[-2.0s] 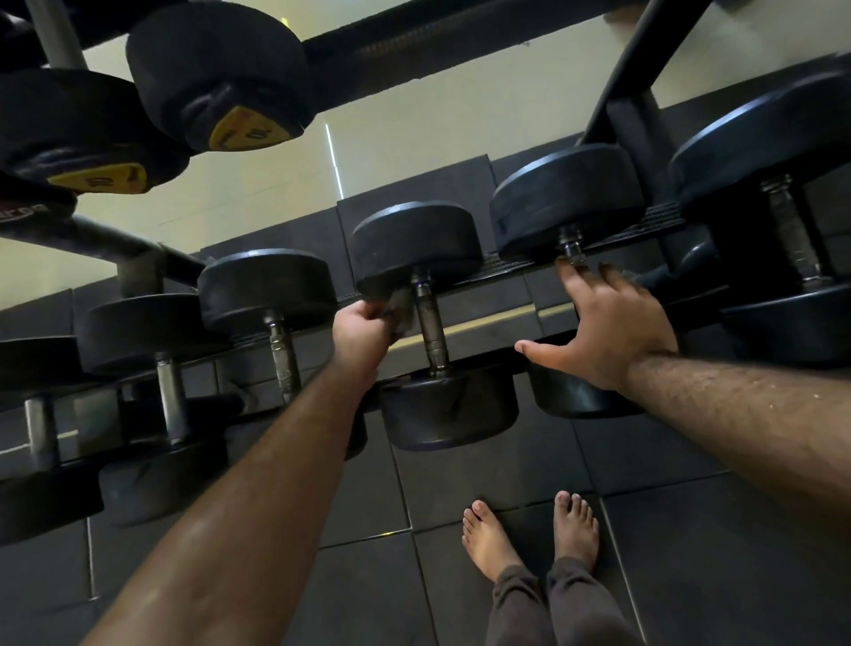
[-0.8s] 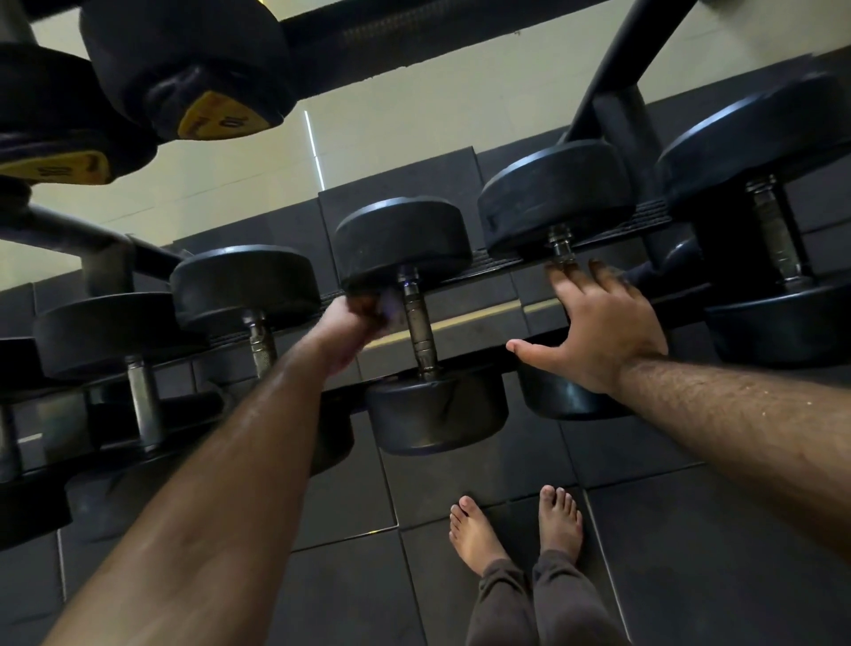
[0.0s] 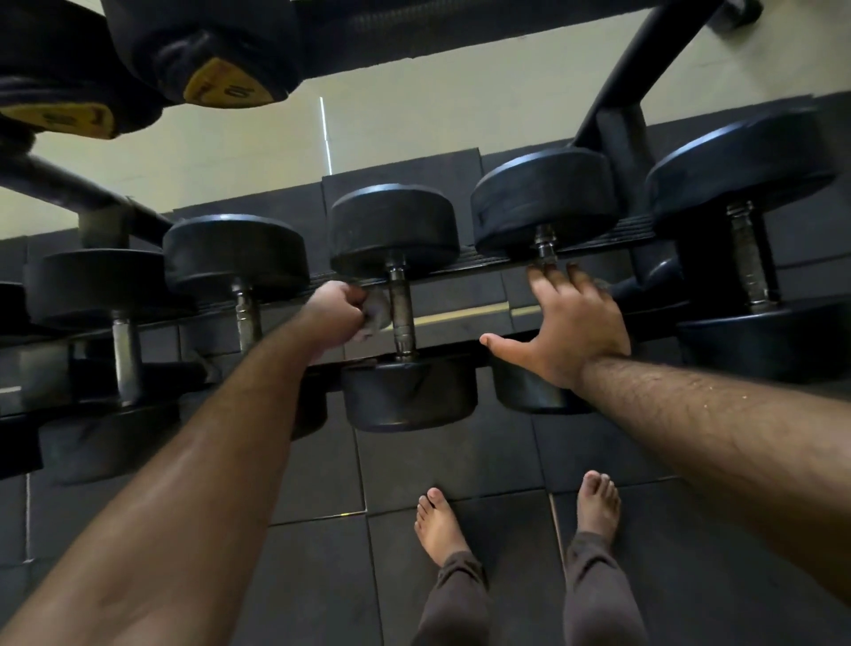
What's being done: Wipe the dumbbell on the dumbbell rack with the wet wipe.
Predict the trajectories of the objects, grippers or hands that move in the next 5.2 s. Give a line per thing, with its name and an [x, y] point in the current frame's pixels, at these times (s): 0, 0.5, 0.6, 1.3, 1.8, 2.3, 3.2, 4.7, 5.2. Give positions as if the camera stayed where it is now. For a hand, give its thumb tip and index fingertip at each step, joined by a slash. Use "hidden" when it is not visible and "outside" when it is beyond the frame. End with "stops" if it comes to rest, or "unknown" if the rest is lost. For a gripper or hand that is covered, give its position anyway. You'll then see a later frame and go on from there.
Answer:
crumpled white wet wipe: [374, 310] [560, 276] [584, 279] [563, 245] [566, 252] [561, 266] [551, 290] [520, 294] [564, 259]
left hand: [360, 328]/[375, 323] [564, 299]/[559, 272] [586, 291]/[584, 272] [552, 272]/[563, 260] [556, 282]/[565, 275] [568, 320]/[570, 322] [546, 299]/[559, 294] [504, 307]/[530, 294] [556, 279]/[564, 262]
right hand: [478, 335]/[535, 270] [617, 323]/[624, 269] [682, 299]/[702, 239] [714, 337]/[726, 257] [711, 335]/[728, 257] [704, 338]/[726, 263] [705, 335]/[726, 262] [703, 337]/[726, 264] [719, 339]/[727, 258]

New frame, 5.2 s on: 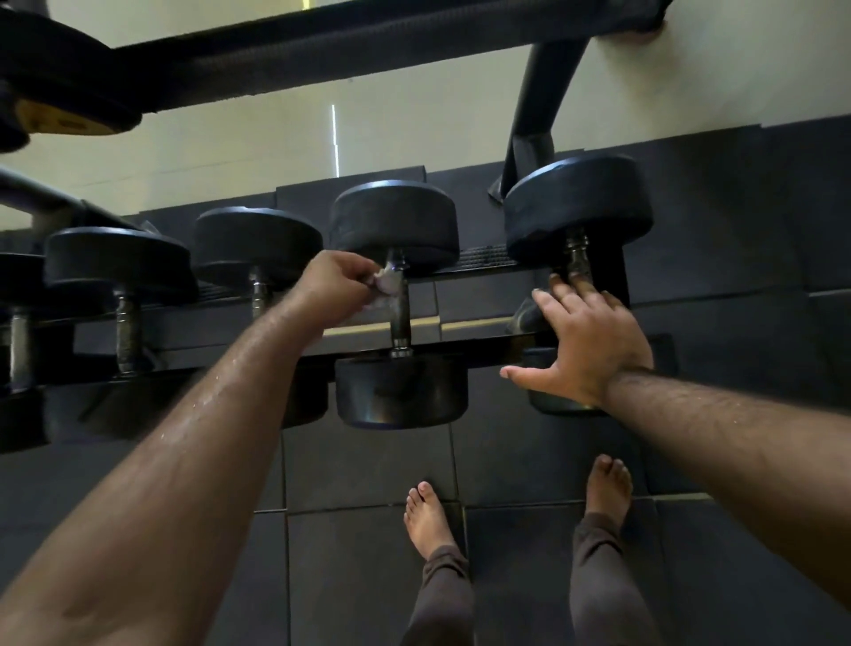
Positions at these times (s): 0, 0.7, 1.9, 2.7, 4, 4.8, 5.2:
crumpled white wet wipe: [386, 284] [598, 254] [594, 287] hidden [561, 287] [624, 236] hidden
left hand: [378, 302]/[386, 287] [591, 272]/[593, 266] [579, 286]/[592, 291] [564, 318]/[577, 317] [560, 293]/[561, 289] [601, 255]/[612, 241] unknown
right hand: [500, 369]/[540, 292] [638, 355]/[639, 200] [660, 369]/[649, 219] [660, 369]/[646, 221] [661, 363]/[648, 219] [676, 287]/[667, 190] unknown

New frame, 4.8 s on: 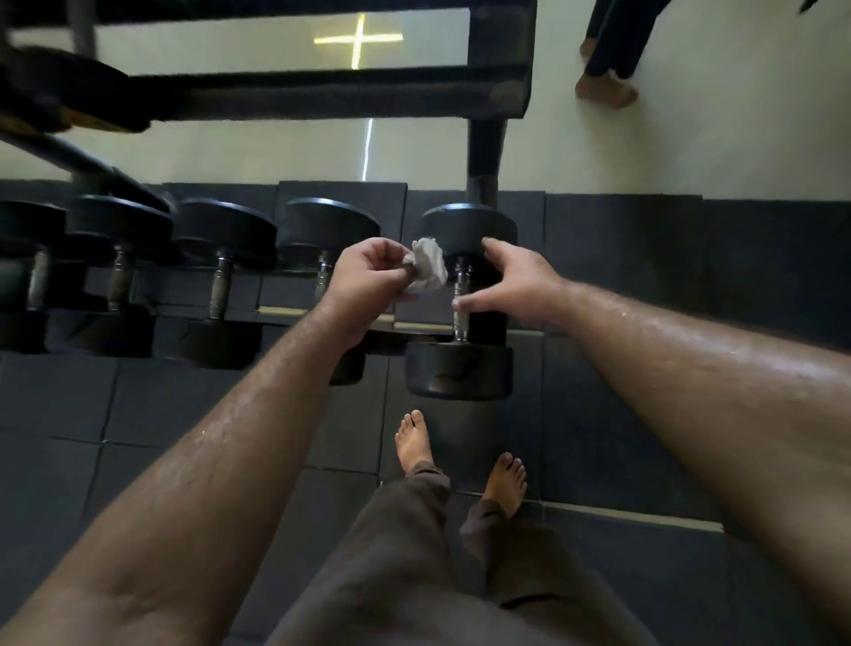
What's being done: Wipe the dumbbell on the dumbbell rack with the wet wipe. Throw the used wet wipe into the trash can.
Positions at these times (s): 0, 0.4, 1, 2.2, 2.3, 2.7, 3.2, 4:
crumpled white wet wipe: [425, 265] [292, 74] hidden outside outside outside outside outside
left hand: [412, 275]/[413, 267] [276, 83]/[258, 58] unknown
right hand: [449, 304]/[486, 239] [284, 63]/[296, 21] unknown

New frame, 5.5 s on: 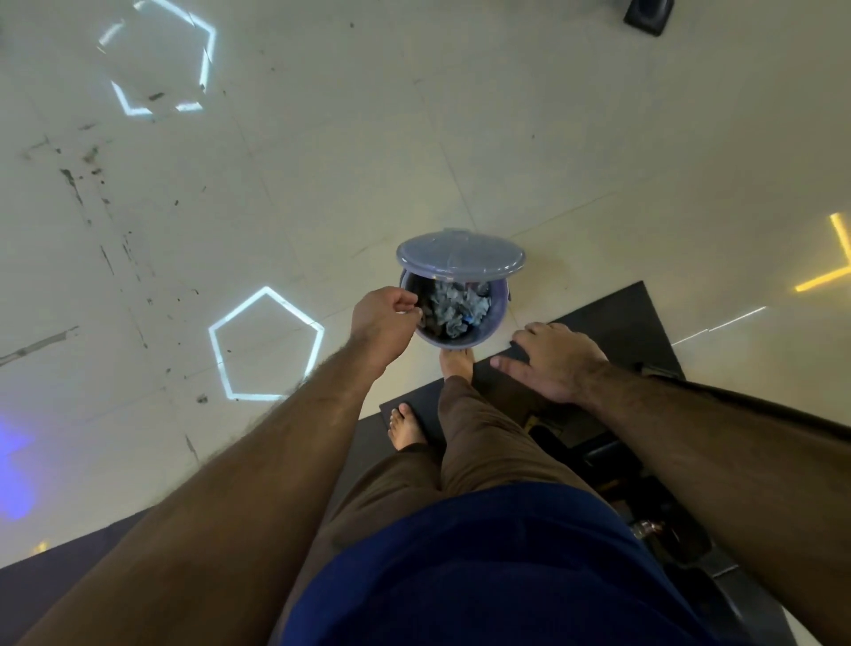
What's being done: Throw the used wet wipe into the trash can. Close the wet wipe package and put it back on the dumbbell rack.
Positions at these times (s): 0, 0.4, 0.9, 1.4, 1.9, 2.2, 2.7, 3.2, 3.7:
left hand: [416, 312]/[414, 301] [462, 304]/[468, 298] [693, 469]/[692, 446] outside outside outside outside outside outside
right hand: [488, 359]/[518, 344] [490, 372]/[521, 346] [694, 544]/[723, 517] outside outside outside outside outside outside

